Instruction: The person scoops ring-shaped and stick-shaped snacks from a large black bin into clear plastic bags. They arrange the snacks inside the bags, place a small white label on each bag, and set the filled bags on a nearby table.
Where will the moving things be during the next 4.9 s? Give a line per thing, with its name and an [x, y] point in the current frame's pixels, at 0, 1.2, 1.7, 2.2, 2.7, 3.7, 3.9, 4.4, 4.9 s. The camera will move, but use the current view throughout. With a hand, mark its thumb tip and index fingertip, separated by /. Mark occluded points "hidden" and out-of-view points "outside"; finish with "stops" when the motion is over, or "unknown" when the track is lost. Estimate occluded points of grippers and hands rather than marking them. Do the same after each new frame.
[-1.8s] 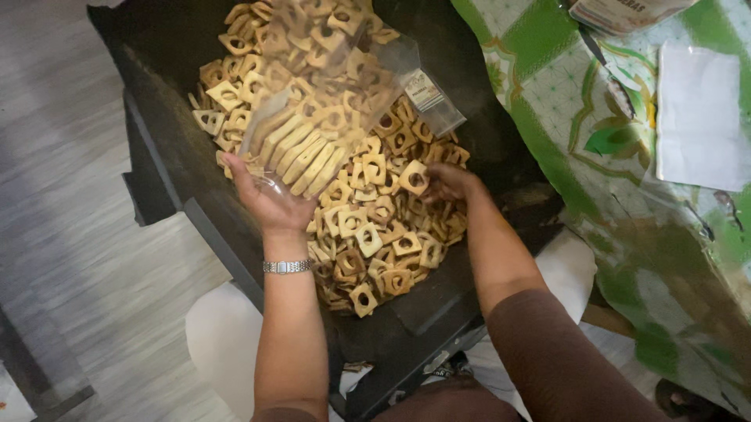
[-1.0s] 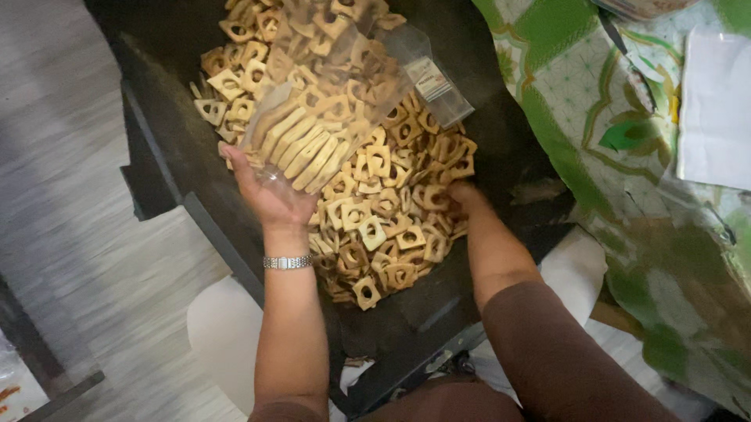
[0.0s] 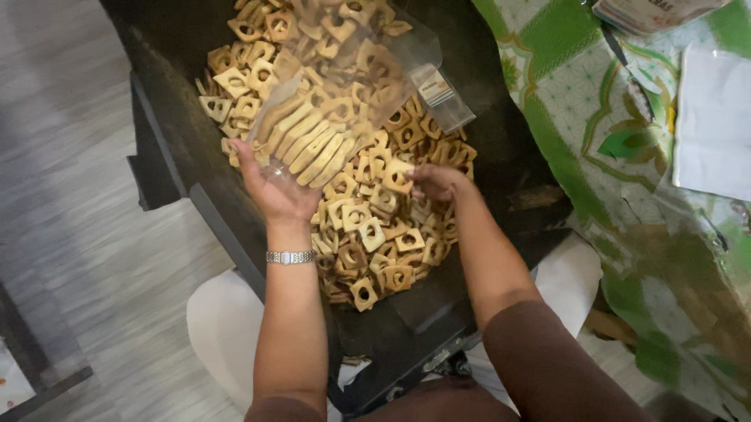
clear plastic bag of biscuits with white label: [319, 114] [365, 140] [402, 193] [403, 199] [394, 155] [421, 190] [425, 196] [421, 200] [411, 210]
small stack of square ring biscuits: [399, 176] [489, 79] [372, 197] [369, 204] [358, 189] hidden hidden hidden hidden
left hand: [231, 146]/[276, 110] [260, 148]/[326, 120] [325, 151]/[373, 137] [353, 159]/[382, 140] [305, 150]/[369, 130] [374, 225]/[375, 130] [372, 231]/[371, 128] [379, 243]/[375, 130] [374, 240]/[375, 134]
right hand: [406, 172]/[405, 175] [513, 93]/[520, 49] [388, 198]/[395, 173] [397, 201]/[400, 194] [431, 114]/[392, 135] [451, 239]/[411, 188] [451, 221]/[421, 174] [436, 241]/[389, 198] [411, 267]/[360, 223]

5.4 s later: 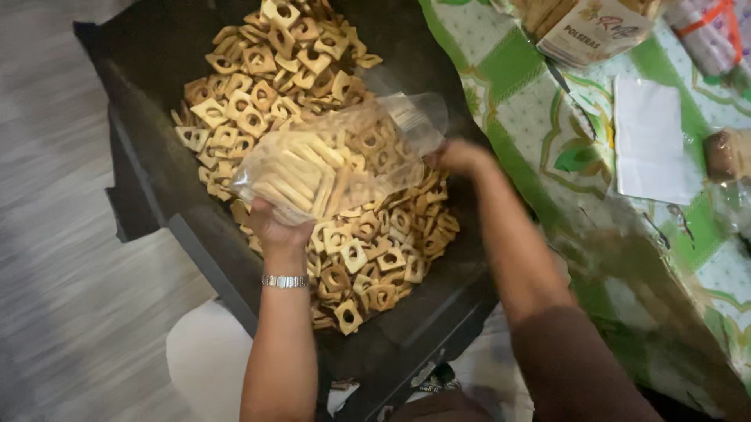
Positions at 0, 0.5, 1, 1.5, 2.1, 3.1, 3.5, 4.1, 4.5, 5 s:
clear plastic bag of biscuits with white label: [323, 164] [320, 176] [312, 173] [315, 157] [323, 158] [353, 178] [388, 198] [417, 220] [421, 229] [429, 234]
small stack of square ring biscuits: hidden hidden hidden hidden hidden [486, 162] [448, 212] [417, 227] [399, 229] [396, 230]
left hand: [257, 205]/[277, 159] [246, 206]/[262, 158] [246, 204]/[265, 161] [251, 198]/[264, 155] [259, 195]/[270, 158] [316, 230]/[274, 131] [363, 248]/[319, 142] [393, 259]/[364, 158] [397, 265]/[375, 171] [387, 276]/[383, 176]
right hand: [433, 153]/[430, 149] [425, 182]/[424, 170] [417, 191]/[413, 165] [378, 180]/[376, 178] [350, 210]/[357, 203] [509, 174]/[510, 138] [465, 209]/[453, 180] [439, 226]/[434, 201] [429, 233]/[424, 206] [427, 221]/[428, 214]

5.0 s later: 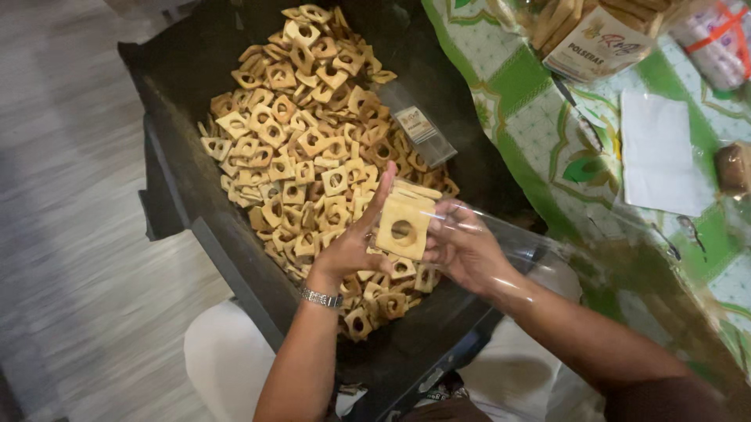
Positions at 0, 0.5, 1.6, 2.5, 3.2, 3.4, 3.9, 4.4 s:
clear plastic bag of biscuits with white label: [432, 230] [426, 227] [419, 220] [384, 196] [378, 193] [382, 191] [406, 204] [391, 202]
small stack of square ring biscuits: [402, 227] [393, 220] [379, 221] [344, 204] [338, 210] [344, 209] [370, 225] [356, 215]
left hand: [392, 270]/[390, 175] [380, 214]/[381, 165] [376, 206]/[382, 169] [325, 187]/[358, 163] [314, 201]/[341, 153] [334, 210]/[339, 147] [371, 221]/[362, 155] [339, 203]/[354, 150]
right hand: [432, 220]/[433, 213] [428, 222]/[424, 216] [400, 247]/[401, 221] [476, 213]/[448, 200] [501, 120]/[470, 114] [484, 213]/[457, 198] [427, 245]/[388, 203] [453, 233]/[408, 201]

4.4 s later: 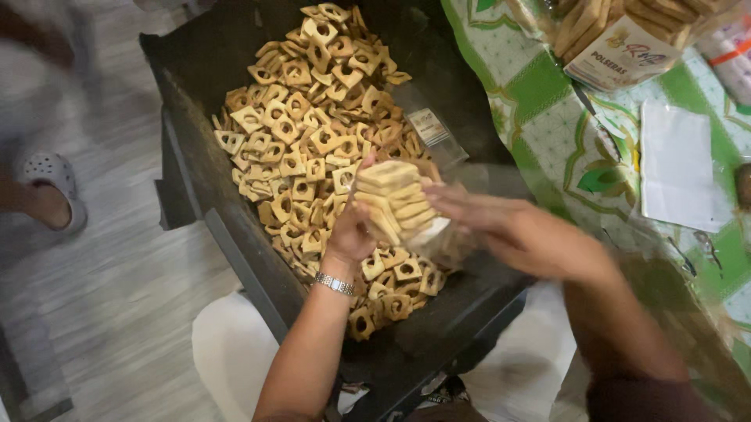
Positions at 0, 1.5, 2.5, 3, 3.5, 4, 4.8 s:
clear plastic bag of biscuits with white label: [413, 206] [388, 164] [322, 145] [293, 143] [296, 140] [296, 138] [283, 135]
small stack of square ring biscuits: [378, 218] [356, 194] [303, 187] [283, 188] [287, 184] [287, 184] [279, 184]
left hand: [363, 205]/[377, 153] [333, 180]/[401, 168] [271, 182]/[324, 143] [251, 186]/[297, 139] [250, 186]/[293, 137] [250, 187]/[293, 137] [241, 190]/[285, 137]
right hand: [477, 240]/[435, 206] [426, 216]/[424, 156] [418, 230]/[423, 226] [389, 190]/[398, 188] [396, 186]/[395, 171] [383, 189]/[388, 189] [383, 192]/[396, 175]

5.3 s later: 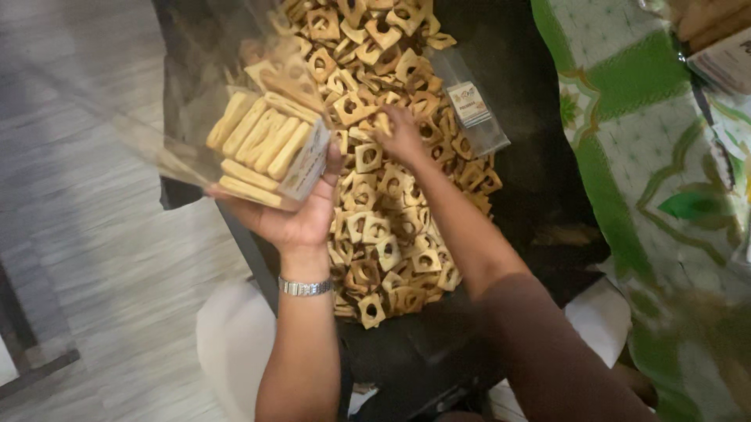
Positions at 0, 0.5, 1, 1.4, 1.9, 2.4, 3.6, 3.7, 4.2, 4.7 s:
clear plastic bag of biscuits with white label: [246, 127] [209, 136] [217, 138] [214, 137] [219, 138] [253, 139] stops
small stack of square ring biscuits: [250, 185] [214, 190] [223, 192] [220, 189] [229, 195] [246, 186] [258, 187] stops
thick stack of square ring biscuits: [383, 123] [346, 100] [341, 133] [337, 158] [378, 175] [421, 194] [415, 206] [390, 214] [388, 214] [388, 189]
left hand: [208, 194]/[257, 122] [182, 202]/[218, 132] [186, 203]/[222, 138] [183, 202]/[219, 134] [189, 209]/[225, 137] [207, 202]/[247, 136] [215, 203]/[257, 135] [215, 204]/[257, 135] [215, 203]/[261, 134] [210, 202]/[254, 135]
right hand: [371, 133]/[383, 105] [344, 113]/[354, 82] [295, 166]/[300, 157] [331, 179]/[325, 149] [285, 172]/[279, 157] [411, 217]/[411, 193] [401, 242]/[402, 202] [388, 237]/[385, 199] [380, 236]/[376, 202] [379, 207]/[380, 175]

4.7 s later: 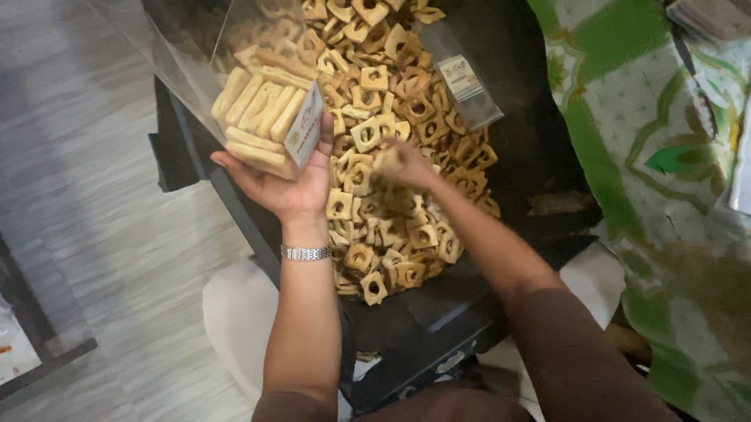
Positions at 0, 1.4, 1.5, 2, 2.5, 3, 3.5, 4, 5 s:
clear plastic bag of biscuits with white label: [251, 96] [249, 92] [249, 91] [251, 94] [253, 93] [285, 92] [361, 108] [395, 138] [394, 138]
small stack of square ring biscuits: [256, 148] [256, 140] [257, 140] [256, 141] [257, 143] [273, 139] hidden hidden hidden
thick stack of square ring biscuits: [386, 163] [375, 178] [344, 200] [387, 177] [386, 169] [418, 121] outside [402, 142] [396, 140]
left hand: [213, 159]/[252, 99] [213, 154]/[254, 93] [215, 155]/[255, 94] [211, 154]/[253, 92] [212, 154]/[255, 93] [236, 140]/[298, 87] [280, 124]/[347, 96] [329, 126]/[369, 111] [337, 129]/[391, 111]
right hand: [378, 179]/[378, 149] [365, 182]/[362, 162] [343, 214]/[338, 183] [377, 175]/[377, 167] [386, 183]/[366, 145] [385, 181]/[364, 144] [491, 27]/outside [429, 189]/[386, 138] [411, 186]/[374, 109]

